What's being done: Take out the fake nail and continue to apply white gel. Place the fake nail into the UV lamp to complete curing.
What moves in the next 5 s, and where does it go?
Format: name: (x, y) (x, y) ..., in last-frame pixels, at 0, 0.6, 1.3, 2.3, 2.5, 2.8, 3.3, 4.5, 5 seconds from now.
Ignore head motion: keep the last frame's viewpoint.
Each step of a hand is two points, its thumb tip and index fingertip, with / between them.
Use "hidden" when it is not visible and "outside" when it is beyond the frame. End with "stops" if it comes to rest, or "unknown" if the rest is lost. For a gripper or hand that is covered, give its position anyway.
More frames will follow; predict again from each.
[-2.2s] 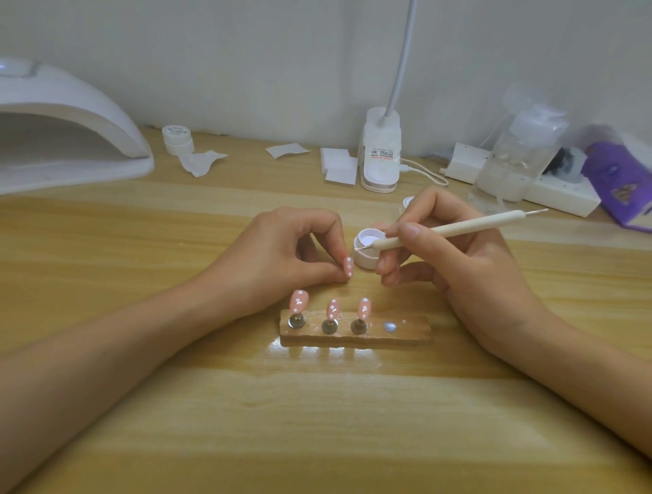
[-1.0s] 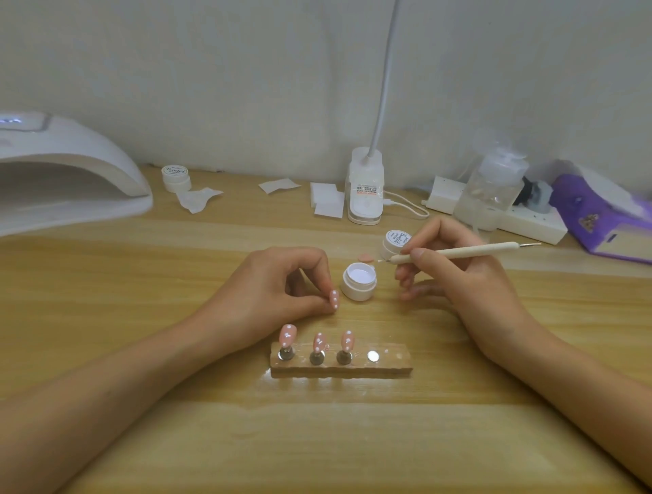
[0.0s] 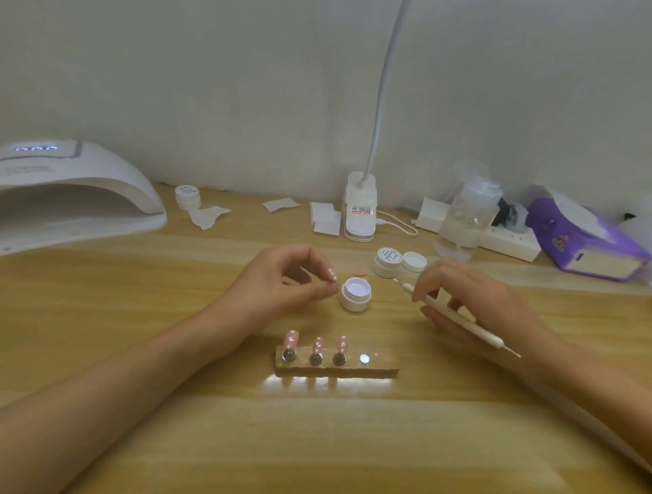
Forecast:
white dotting tool: (455, 317) (445, 336) (402, 314) stops
pink fake nail with white dots: (332, 275) (395, 355) (373, 351) (427, 352) (595, 341) outside outside stops
wooden holder with pink nails: (336, 362) (336, 362) (336, 362) (376, 355) (540, 337) (651, 327) outside stops
left hand: (344, 285)/(335, 281) (404, 355)/(399, 350) (361, 381)/(356, 321) (328, 388)/(331, 323) (453, 394)/(449, 358) outside/(637, 353) (648, 340)/(635, 320) (645, 336)/(637, 321) (644, 335)/(641, 321)
right hand: (424, 308)/(409, 302) (457, 327)/(409, 318) (416, 319)/(374, 298) (433, 380)/(415, 349) (585, 383)/(583, 350) outside outside outside outside

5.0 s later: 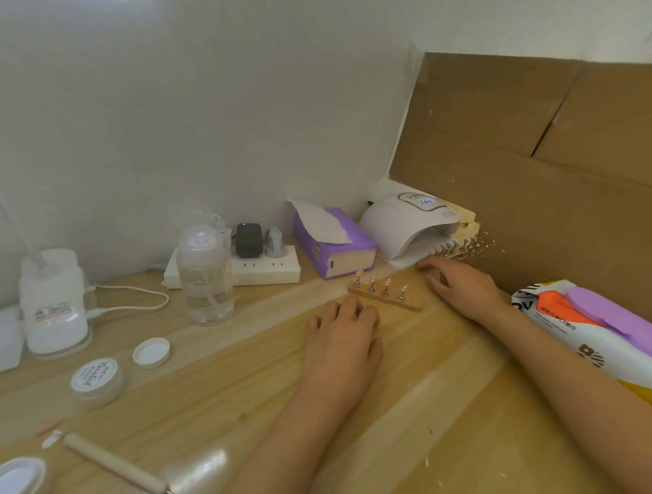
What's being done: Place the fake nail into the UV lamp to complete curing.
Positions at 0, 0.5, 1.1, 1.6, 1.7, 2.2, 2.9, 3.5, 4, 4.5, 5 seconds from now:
pink fake nail with white dots: (404, 289) (404, 289) (443, 267) hidden hidden hidden hidden hidden hidden hidden hidden
wooden holder with pink nails: (384, 296) (384, 296) (426, 273) (440, 262) (433, 251) (427, 245) (423, 247) (423, 247) (423, 247) hidden hidden
second wooden holder with nails: (448, 252) (463, 249) (463, 249) (463, 249) hidden hidden hidden hidden hidden hidden hidden
clear pump bottle: (206, 275) (206, 275) (206, 275) (206, 275) (206, 275) (206, 275) (206, 275) (206, 275) (211, 269) (233, 267) (227, 265)
left hand: (379, 329)/(377, 313) (378, 327)/(377, 312) (376, 327)/(376, 311) (376, 329)/(375, 313) (377, 328)/(374, 314) (376, 325)/(375, 311) (377, 325)/(376, 311) (364, 354)/(363, 330) outside outside outside
right hand: (428, 273)/(418, 264) (440, 285)/(429, 279) (455, 288)/(458, 275) (446, 275)/(456, 283) (435, 258)/(449, 276) (443, 243)/(446, 234) (426, 204)/(416, 196) (325, 290)/(303, 283) (176, 257)/(204, 188) (199, 255)/(245, 189) (211, 247)/(217, 215)

